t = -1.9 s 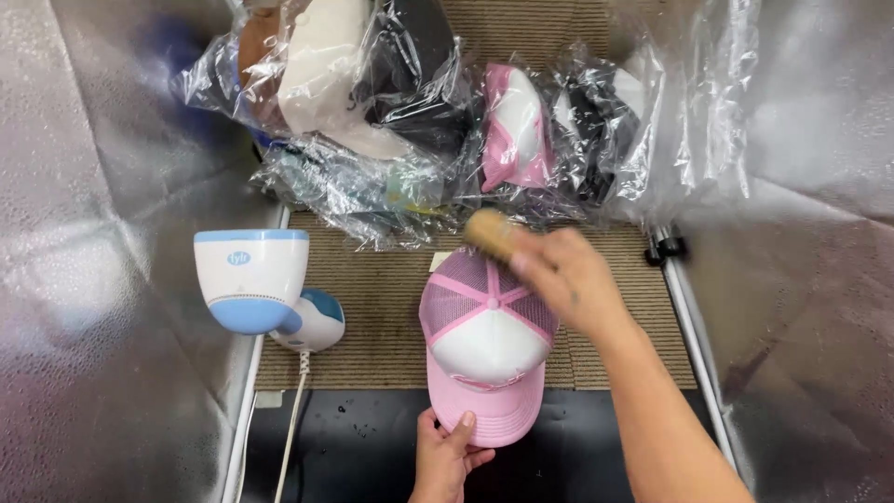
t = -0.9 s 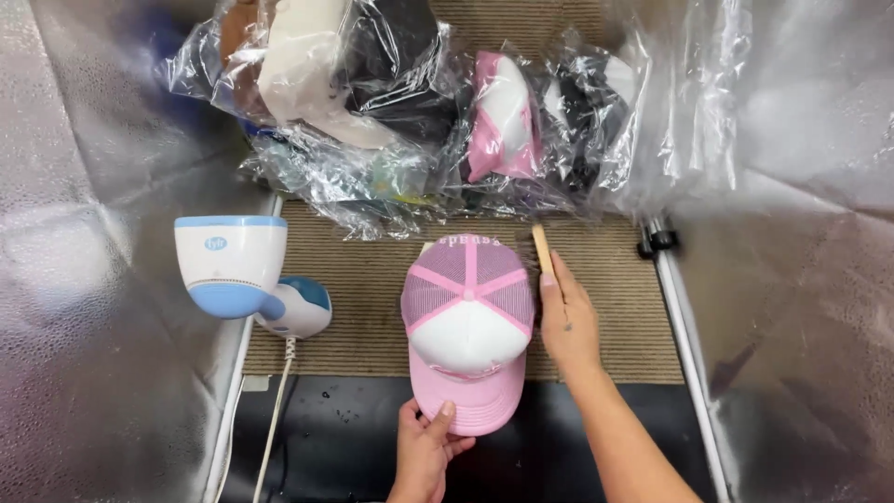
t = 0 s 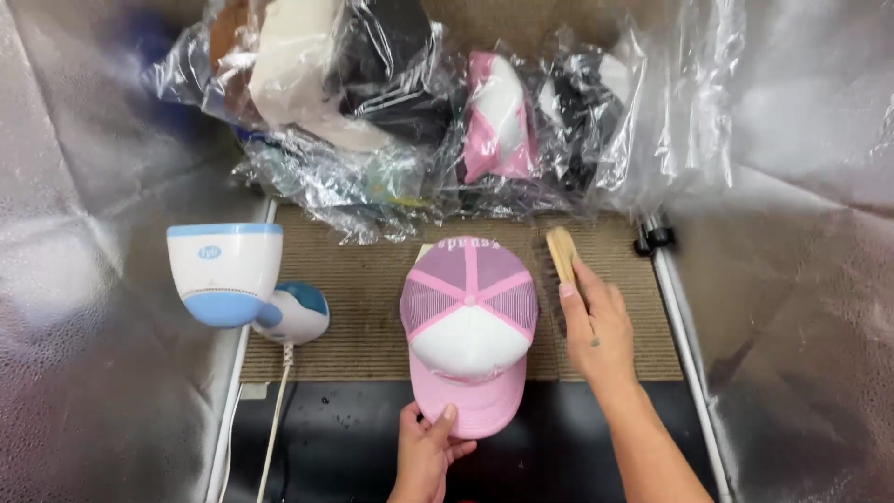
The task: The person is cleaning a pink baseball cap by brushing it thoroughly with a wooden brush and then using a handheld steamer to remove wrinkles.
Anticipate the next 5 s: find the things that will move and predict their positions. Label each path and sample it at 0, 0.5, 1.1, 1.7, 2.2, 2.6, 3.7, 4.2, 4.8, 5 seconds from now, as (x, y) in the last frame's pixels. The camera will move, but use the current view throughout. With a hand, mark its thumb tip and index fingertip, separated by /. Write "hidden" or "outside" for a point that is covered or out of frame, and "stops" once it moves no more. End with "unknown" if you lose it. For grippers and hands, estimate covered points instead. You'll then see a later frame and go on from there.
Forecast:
wooden brush: (563, 270) (490, 304) (550, 319) (584, 264) (484, 284) (490, 236) (384, 322) (387, 324) (381, 315) (376, 302)
left hand: (445, 410)/(435, 402) (446, 411)/(434, 405) (450, 419)/(439, 412) (420, 413)/(394, 403) (474, 318)/(471, 285) (482, 251)/(483, 233) (386, 334)/(376, 320) (391, 337)/(378, 319) (390, 343)/(368, 313) (389, 333)/(366, 303)
right hand: (569, 293)/(578, 265) (501, 344)/(503, 306) (559, 329)/(555, 318) (587, 293)/(603, 276) (510, 314)/(527, 283) (479, 352)/(494, 321) (477, 348)/(492, 318) (477, 349)/(488, 319) stops

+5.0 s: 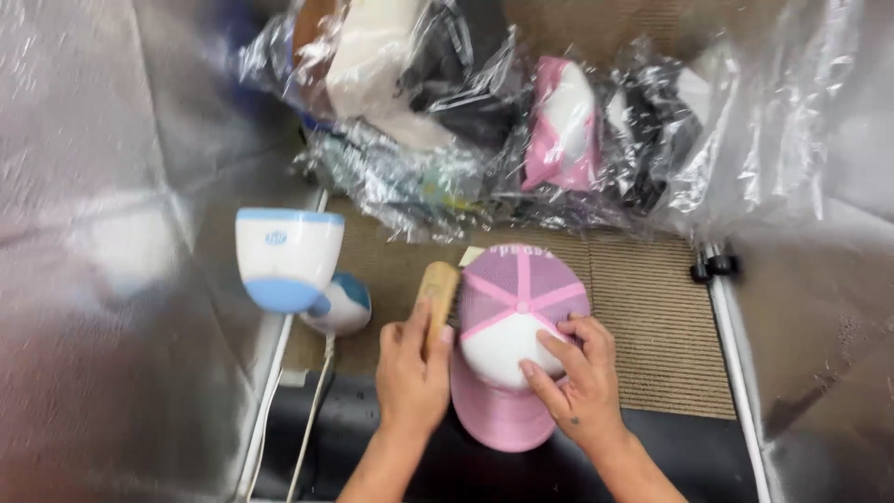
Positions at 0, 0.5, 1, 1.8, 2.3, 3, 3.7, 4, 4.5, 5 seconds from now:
pink and white mesh baseball cap: (517, 344) (526, 342) (526, 311) (532, 317) (522, 309) (531, 307) (526, 317) (536, 318) (534, 326) (536, 348)
wooden brush: (436, 305) (465, 265) (439, 272) (446, 313) (480, 433) (533, 402) (675, 366) (708, 373) (710, 366) (710, 366)
left hand: (446, 337)/(425, 304) (476, 257)/(457, 277) (445, 284)/(429, 268) (454, 336)/(435, 309) (439, 418)/(445, 395) (480, 388)/(484, 381) (474, 394)/(477, 387) (480, 398)/(481, 393) (475, 288)/(449, 290) (480, 298)/(464, 300)
right hand: (526, 366)/(541, 337) (541, 362)/(555, 337) (564, 288)/(576, 256) (577, 299)/(586, 268) (505, 458)/(498, 409) (561, 440)/(572, 393) (681, 382)/(663, 382) (735, 390)/(714, 392) (596, 297)/(610, 292) (592, 301)/(604, 303)

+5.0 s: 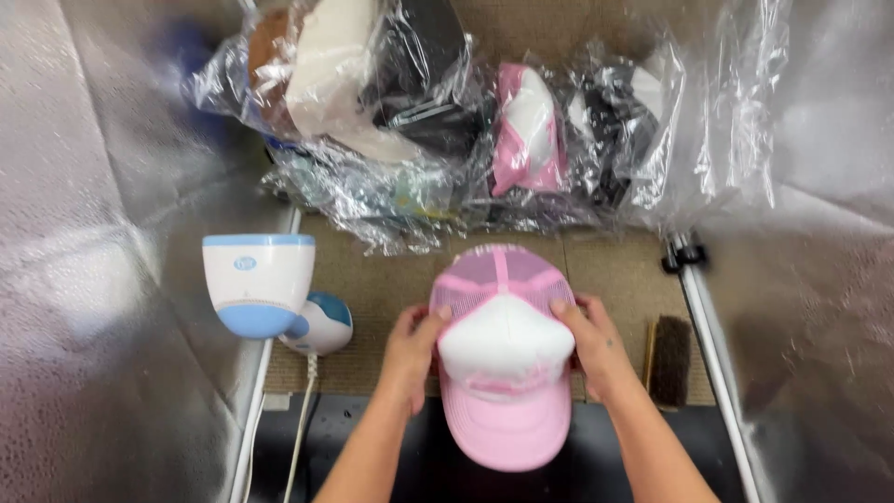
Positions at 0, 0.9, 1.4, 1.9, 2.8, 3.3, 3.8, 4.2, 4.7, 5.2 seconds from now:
pink and white mesh baseball cap: (503, 349) (501, 337) (498, 337) (500, 325) (500, 330) (513, 397) (514, 408) (518, 422) (515, 421) (537, 421)
left hand: (446, 305)/(432, 308) (465, 276)/(444, 251) (448, 320)/(428, 310) (450, 300)/(435, 316) (432, 291)/(423, 283) (518, 410)/(513, 354) (518, 417)/(508, 409) (495, 348)/(490, 353) (439, 383)/(458, 364) (433, 398)/(443, 366)
right hand: (553, 297)/(567, 298) (530, 291)/(538, 260) (552, 309)/(563, 299) (546, 289)/(563, 289) (583, 281)/(566, 281) (604, 350)/(586, 345) (585, 399)/(558, 359) (604, 395)/(568, 393) (577, 405)/(544, 400) (556, 454)/(544, 412)

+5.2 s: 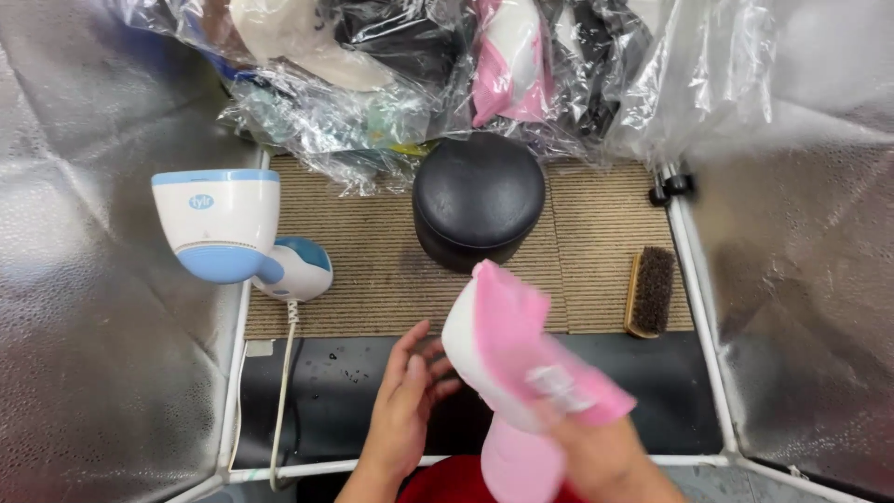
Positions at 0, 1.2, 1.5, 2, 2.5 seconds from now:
pink and white mesh baseball cap: (524, 377) outside outside outside outside
left hand: (417, 357)/(428, 324) outside outside outside outside
right hand: (543, 410)/(532, 369) outside/(144, 472) outside outside outside/(20, 243)

